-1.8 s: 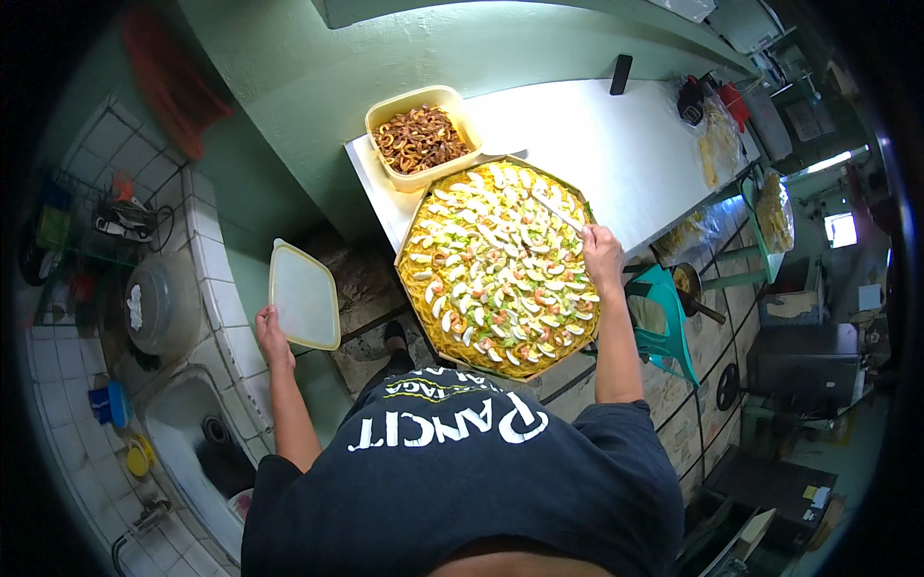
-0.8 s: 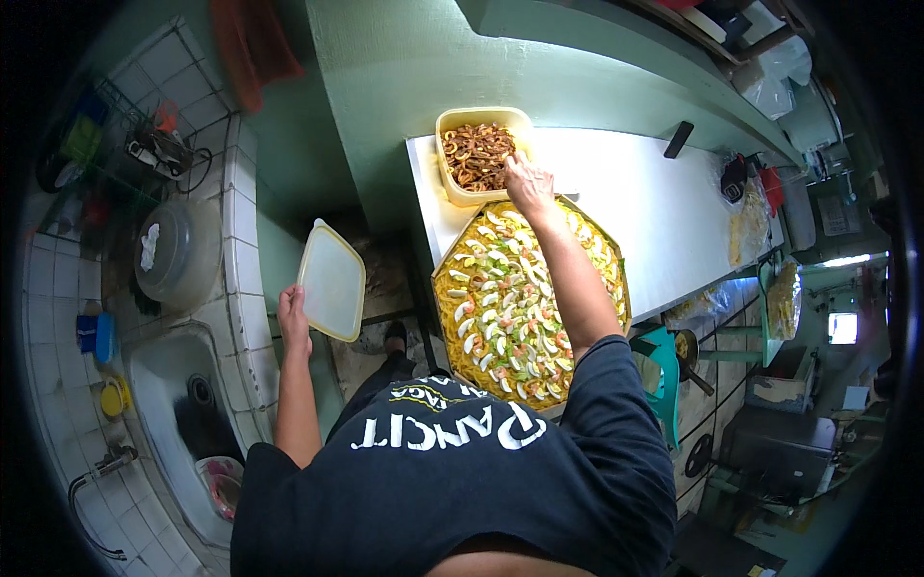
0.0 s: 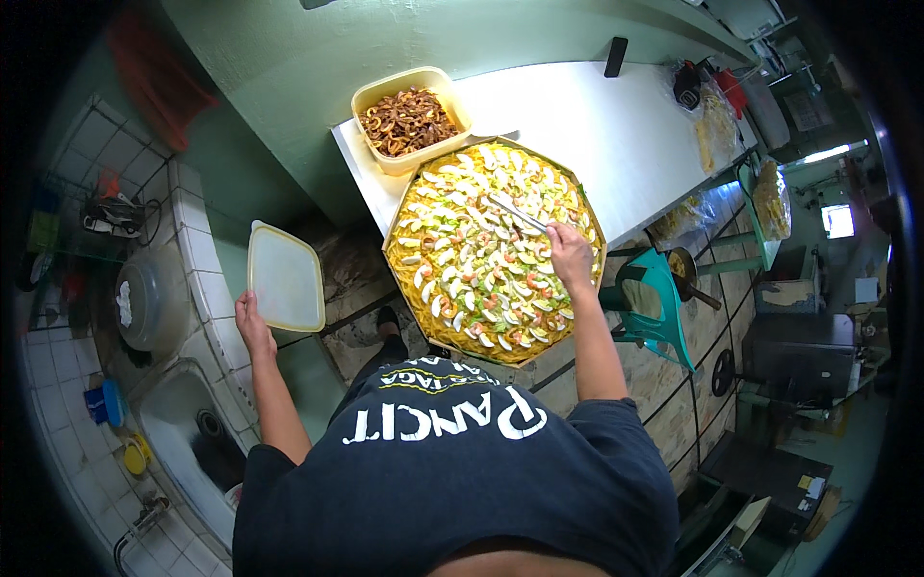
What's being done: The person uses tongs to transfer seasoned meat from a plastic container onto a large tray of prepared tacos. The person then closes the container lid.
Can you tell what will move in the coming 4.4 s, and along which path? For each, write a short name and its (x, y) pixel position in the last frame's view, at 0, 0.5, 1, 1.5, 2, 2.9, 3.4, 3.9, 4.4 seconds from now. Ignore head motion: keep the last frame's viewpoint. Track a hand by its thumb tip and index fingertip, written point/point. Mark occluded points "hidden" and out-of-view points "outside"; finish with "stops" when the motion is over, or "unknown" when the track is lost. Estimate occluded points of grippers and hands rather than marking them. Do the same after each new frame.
metal tongs: (523, 216) (458, 144) (428, 131) (508, 236) (470, 154) (495, 211) (516, 254) (412, 130) (401, 112)
translucent plastic lid with yellow rim: (286, 278) (295, 285) (289, 290) (294, 285) (296, 285) (298, 286) (304, 279) (307, 277) (298, 282)
left hand: (248, 293)/(252, 290) (260, 301)/(265, 299) (257, 305)/(262, 303) (259, 297)/(262, 295) (262, 299)/(266, 297) (262, 300)/(267, 298) (267, 289)/(271, 288) (273, 290)/(277, 288) (267, 297)/(272, 295)
right hand: (553, 229)/(552, 228) (491, 153)/(494, 152) (454, 132)/(461, 134) (542, 239)/(542, 249) (505, 168)/(507, 170) (529, 223)/(531, 227) (549, 269)/(549, 272) (429, 132)/(438, 133) (417, 114)/(424, 115)

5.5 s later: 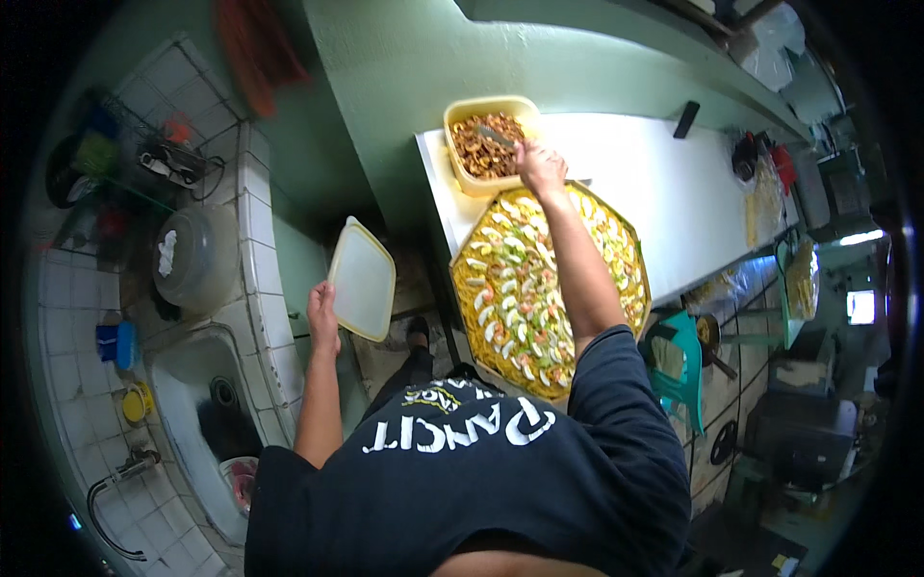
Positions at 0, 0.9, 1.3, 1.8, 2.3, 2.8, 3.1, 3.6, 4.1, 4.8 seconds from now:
metal tongs: (500, 138) (588, 337) (520, 160) (487, 124) (585, 170) (635, 279) (643, 261) (512, 158) (519, 152) (546, 143)
translucent plastic lid with yellow rim: (362, 280) (368, 275) (371, 267) (356, 267) (360, 265) (362, 304) (363, 305) (368, 296) (352, 300) (352, 298)
left hand: (327, 285)/(331, 283) (327, 276)/(329, 274) (335, 270)/(338, 270) (323, 271)/(328, 270) (319, 273)/(323, 272) (318, 314)/(321, 311) (321, 316)/(324, 313) (331, 306)/(334, 304) (318, 310)/(323, 310) (317, 308)/(321, 307)
right hand: (517, 146)/(523, 150) (614, 359)/(614, 355) (541, 176)/(543, 178) (499, 126)/(506, 131) (615, 191)/(612, 192) (655, 295)/(653, 295) (663, 279)/(660, 278) (524, 155)/(522, 158) (542, 148)/(544, 149) (564, 146)/(570, 148)

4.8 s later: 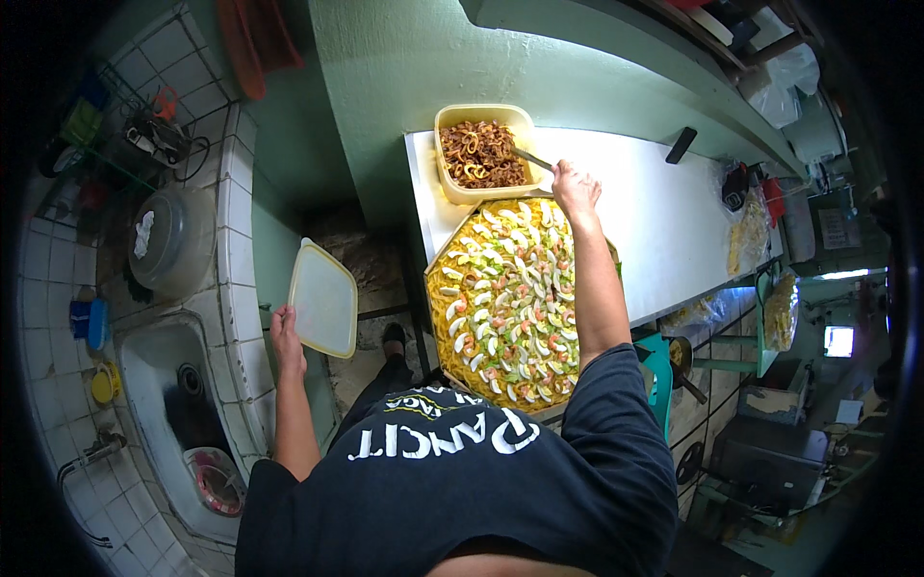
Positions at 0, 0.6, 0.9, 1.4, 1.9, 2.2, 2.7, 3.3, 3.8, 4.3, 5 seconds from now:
metal tongs: (536, 160) (611, 211) (618, 331) (637, 295) (497, 154) (522, 156) (610, 356) (597, 341) (498, 177) (535, 180) (595, 369)
translucent plastic lid with yellow rim: (323, 300) (332, 296) (329, 284) (342, 287) (349, 286) (339, 290) (338, 288) (352, 286) (345, 287) (340, 284) (348, 279)
left hand: (288, 307)/(292, 306) (289, 300)/(294, 299) (286, 286)/(289, 285) (300, 289)/(302, 287) (311, 293)/(314, 290) (302, 295)/(306, 294) (295, 289)/(298, 288) (308, 286)/(311, 283) (306, 291)/(309, 290) (299, 290)/(303, 288) (303, 278)/(306, 276)
right hand: (554, 165)/(560, 168) (637, 242)/(634, 240) (642, 351)/(640, 350) (651, 326)/(648, 321) (517, 165)/(523, 169) (550, 170)/(550, 177) (630, 377)/(628, 374) (619, 368)/(615, 364) (518, 181)/(525, 185) (563, 201)/(565, 200) (611, 393)/(618, 384)

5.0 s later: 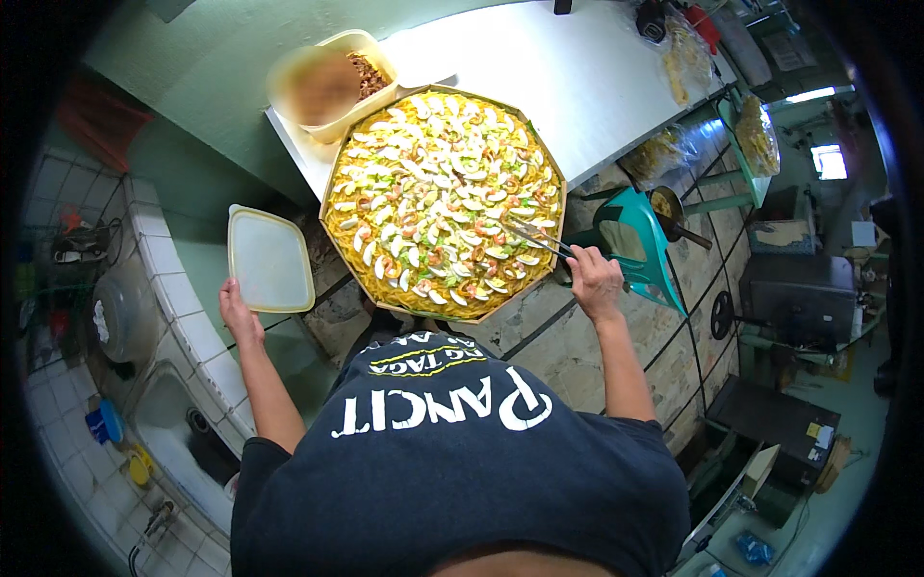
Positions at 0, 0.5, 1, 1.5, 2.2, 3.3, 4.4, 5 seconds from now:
metal tongs: (541, 239) (397, 96) (357, 80) (518, 209) (480, 133) (434, 143) (482, 215) (373, 93)
translucent plastic lid with yellow rim: (270, 261) (269, 264) (260, 278) (256, 277) (265, 269) (258, 272) (256, 282) (254, 284)
left hand: (230, 281)/(234, 278) (237, 286)/(242, 283) (233, 299)/(238, 297) (222, 296)/(225, 294) (231, 290)/(235, 287) (227, 292)/(231, 290) (225, 306)/(229, 303) (225, 308)/(229, 305)
right hand: (572, 260)/(575, 247) (433, 103)/(437, 102) (386, 74)/(392, 75) (559, 221)/(557, 220) (523, 158)/(521, 154) (481, 158)/(479, 147) (519, 211)/(521, 209) (409, 97)/(415, 98)

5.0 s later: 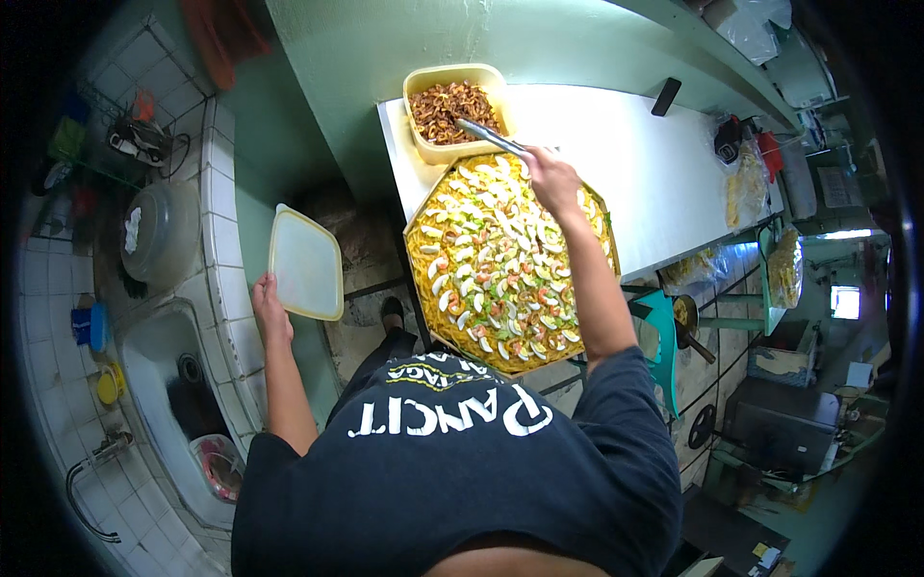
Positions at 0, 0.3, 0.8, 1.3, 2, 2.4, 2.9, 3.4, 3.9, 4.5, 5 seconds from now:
metal tongs: (495, 138) (471, 100) (523, 142) (546, 262) (475, 128) (457, 128) (474, 124) (605, 229) (576, 299) (552, 252) (562, 195)
right hand: (527, 157)/(529, 158) (476, 115)/(474, 111) (561, 163)/(557, 167) (576, 284)/(574, 284) (499, 136)/(505, 138) (479, 127)/(487, 132) (494, 120)/(502, 125) (630, 253)/(629, 253) (601, 317)/(601, 316) (581, 271)/(578, 274) (587, 224)/(584, 222)

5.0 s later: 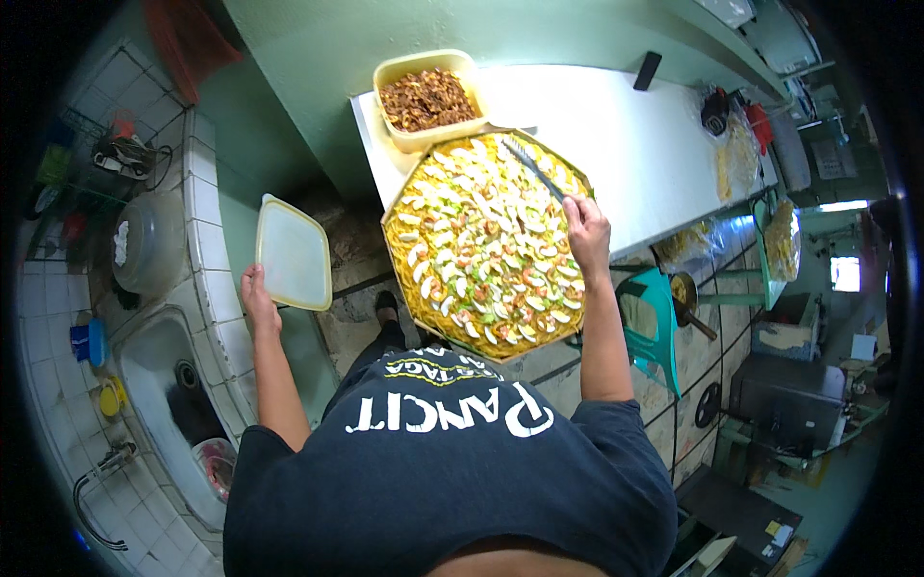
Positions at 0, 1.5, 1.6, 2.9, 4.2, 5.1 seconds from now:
metal tongs: (539, 172) (599, 255) (597, 260) (455, 110) (470, 80) (478, 83)
translucent plastic lid with yellow rim: (294, 254) (295, 264) (295, 264) (288, 261) (279, 261) (278, 265)
right hand: (566, 199)/(564, 199) (621, 273)/(619, 271) (621, 284)/(620, 282) (473, 90)/(475, 98) (492, 84)/(497, 87) (500, 89)/(505, 90)

